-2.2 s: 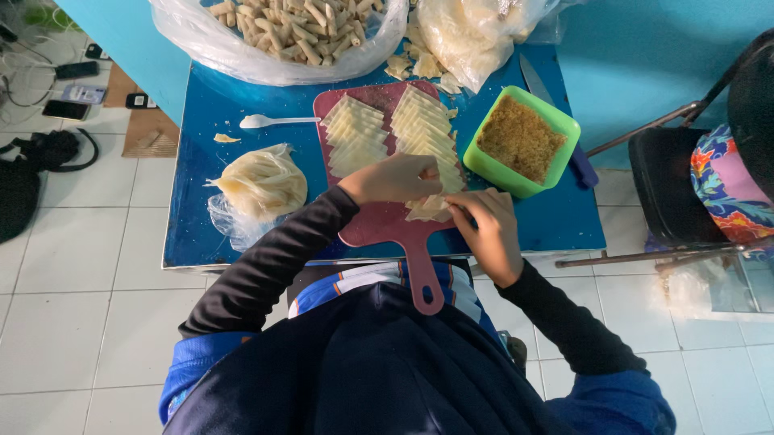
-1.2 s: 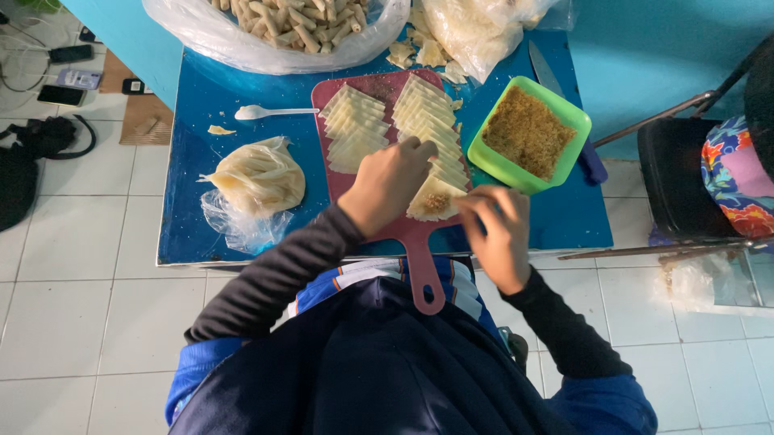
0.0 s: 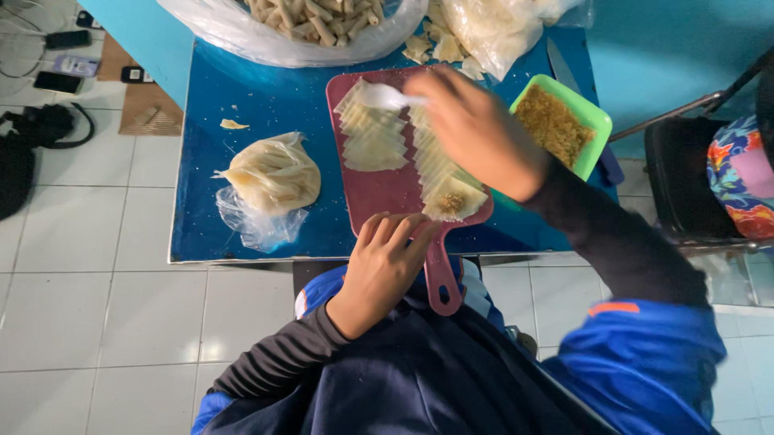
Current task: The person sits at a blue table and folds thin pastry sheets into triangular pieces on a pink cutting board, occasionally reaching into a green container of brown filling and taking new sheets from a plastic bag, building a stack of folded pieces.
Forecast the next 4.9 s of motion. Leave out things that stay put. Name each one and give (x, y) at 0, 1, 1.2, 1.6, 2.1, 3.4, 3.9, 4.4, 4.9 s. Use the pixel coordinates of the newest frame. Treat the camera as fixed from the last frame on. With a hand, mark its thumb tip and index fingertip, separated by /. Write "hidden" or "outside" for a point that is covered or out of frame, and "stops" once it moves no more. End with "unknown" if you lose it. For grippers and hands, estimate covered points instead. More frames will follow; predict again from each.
white plastic spoon: (403, 99) (477, 168) (475, 174) (475, 175) (476, 182) (269, 96) stops
left hand: (421, 249)/(434, 220) (423, 247)/(431, 218) (424, 247)/(431, 218) (422, 248)/(431, 218) (425, 249)/(432, 220) (428, 249)/(435, 217) (425, 227)/(414, 203) (420, 215)/(412, 203) (445, 217)/(439, 199)
right hand: (433, 113)/(418, 96) (498, 179)/(485, 163) (499, 188)/(484, 172) (496, 186)/(483, 172) (501, 192)/(489, 178) (283, 81)/(300, 76) (486, 200)/(486, 187) (474, 206)/(483, 199) (466, 205)/(473, 200)

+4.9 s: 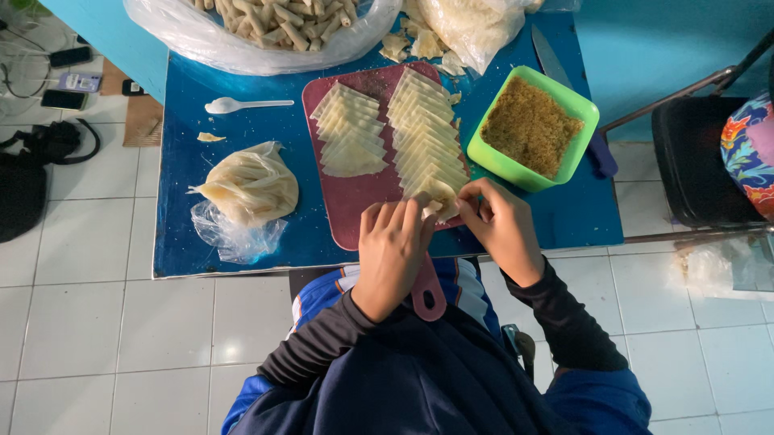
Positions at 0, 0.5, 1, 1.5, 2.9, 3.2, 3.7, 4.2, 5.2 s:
left hand: (434, 216)/(427, 198) (428, 229)/(429, 207) (431, 218)/(427, 197) (423, 235)/(433, 210) (429, 207)/(424, 200) (418, 230)/(429, 201) (424, 224)/(428, 201) (430, 214)/(427, 198) (418, 220)/(426, 190)
right hand: (457, 203)/(464, 198) (455, 206)/(456, 198) (457, 219)/(446, 204) (455, 218)/(447, 209) (448, 209)/(449, 197) (452, 218)/(446, 205) (446, 219)/(443, 204) (444, 214)/(446, 202) (449, 205)/(445, 192)

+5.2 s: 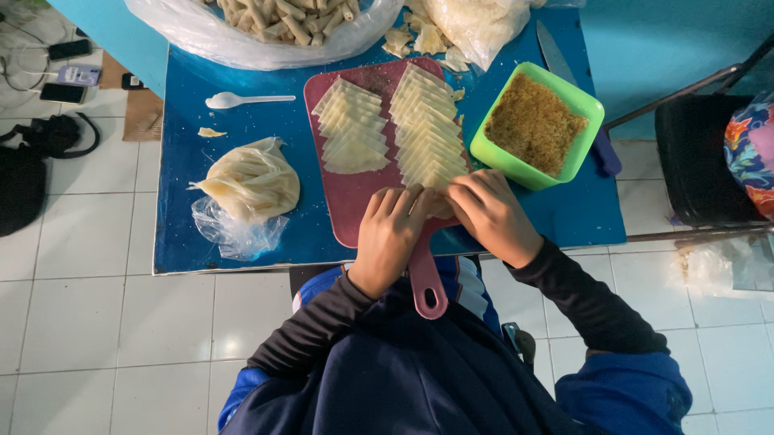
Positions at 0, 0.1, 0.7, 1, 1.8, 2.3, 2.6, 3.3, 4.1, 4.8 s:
thin pastry sheet: (439, 197) (439, 193) (438, 183) (436, 180) (423, 156) (430, 179) hidden hidden hidden hidden
left hand: (420, 218)/(428, 188) (421, 215)/(429, 179) (419, 195)/(423, 174) (418, 200)/(425, 172) (417, 191)/(405, 145) (421, 189)/(413, 166) (359, 180)/(346, 151) (349, 167)/(344, 158) (354, 159)/(339, 161) (370, 162)/(347, 145)
right hand: (450, 203)/(447, 190) (450, 205)/(446, 191) (451, 190)/(453, 179) (459, 194)/(451, 185) (453, 170)/(436, 143) (445, 184)/(435, 171) (412, 48)/(412, 6) (523, 140)/(521, 133) (386, 139)/(386, 132) (377, 156)/(367, 149)

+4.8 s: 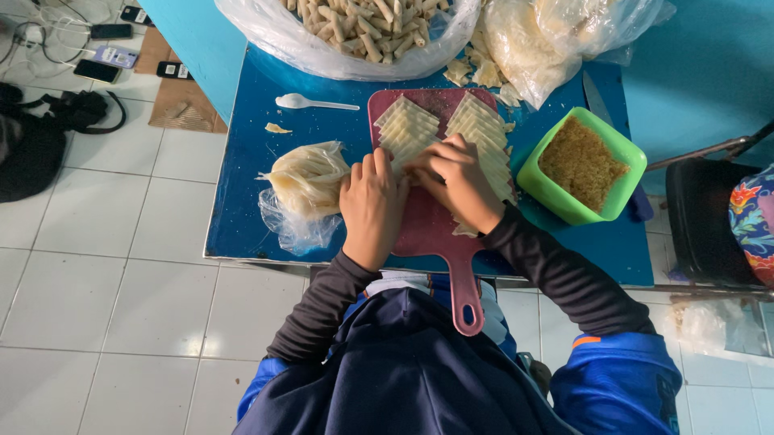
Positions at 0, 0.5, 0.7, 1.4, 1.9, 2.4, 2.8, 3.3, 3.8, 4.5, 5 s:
left hand: (406, 178)/(388, 159) (394, 169)/(389, 162) (398, 171)/(392, 160) (407, 176)/(403, 167) (408, 176)/(404, 162) (391, 189)/(401, 172) (397, 178)/(398, 170) (405, 167)/(400, 161) (396, 181)/(401, 171) (397, 177)/(402, 166) (404, 169)/(401, 159)
right hand: (414, 174)/(407, 166) (411, 173)/(414, 165) (417, 176)/(416, 165) (433, 177)/(441, 170) (423, 174)/(421, 163) (424, 179)/(416, 174) (417, 196)/(417, 173) (417, 172)/(416, 162) (417, 182)/(415, 168) (421, 176)/(416, 163) (420, 175)/(420, 161)

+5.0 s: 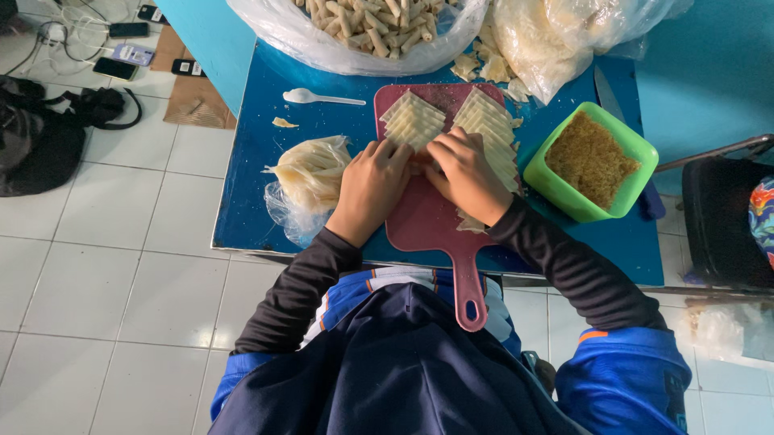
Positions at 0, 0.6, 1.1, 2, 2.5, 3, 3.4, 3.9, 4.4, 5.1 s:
thin pastry sheet: (420, 158) (418, 156) (421, 153) (413, 144) (409, 31) hidden hidden hidden hidden hidden
left hand: (410, 165)/(408, 155) (408, 161)/(408, 153) (408, 155)/(404, 153) (398, 161)/(401, 141) (399, 160)/(402, 150) (410, 169)/(417, 156) (393, 160)/(394, 139) (398, 158)/(393, 150) (410, 159)/(398, 141) (402, 154)/(401, 139)
right hand: (427, 171)/(427, 157) (425, 160)/(427, 149) (424, 162)/(429, 154) (420, 147)/(418, 135) (480, 64)/(487, 19) (559, 165)/(553, 157) (557, 171)/(557, 163) (531, 127)/(533, 123) (425, 158)/(419, 147) (424, 161)/(424, 149)

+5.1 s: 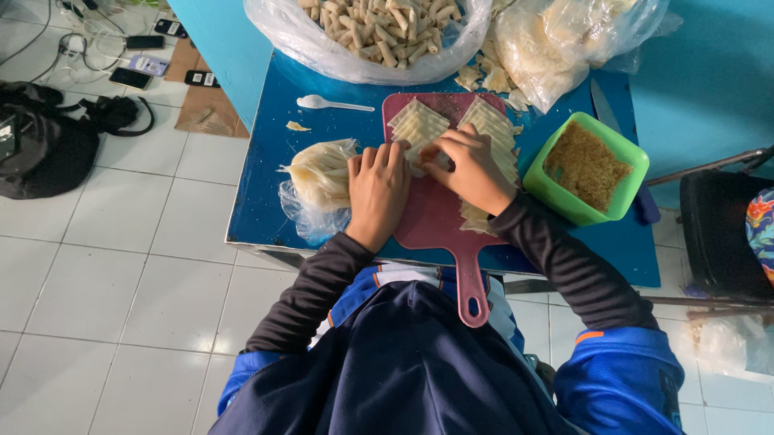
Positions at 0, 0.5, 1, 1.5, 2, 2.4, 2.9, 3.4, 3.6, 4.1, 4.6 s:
left hand: (407, 160)/(406, 145) (407, 160)/(407, 143) (422, 161)/(423, 144) (422, 167)/(428, 147) (422, 168)/(426, 148) (421, 168)/(425, 147) (412, 171)/(415, 154) (416, 166)/(413, 162) (417, 160)/(412, 156) stops
right hand: (428, 167)/(427, 156) (421, 164)/(424, 156) (446, 167)/(453, 160) (441, 161)/(444, 152) (443, 170)/(440, 153) (440, 165)/(441, 156) (439, 168)/(432, 161) (439, 171)/(426, 164) (431, 166)/(427, 161) (419, 169)/(426, 156) (424, 166)/(427, 156)

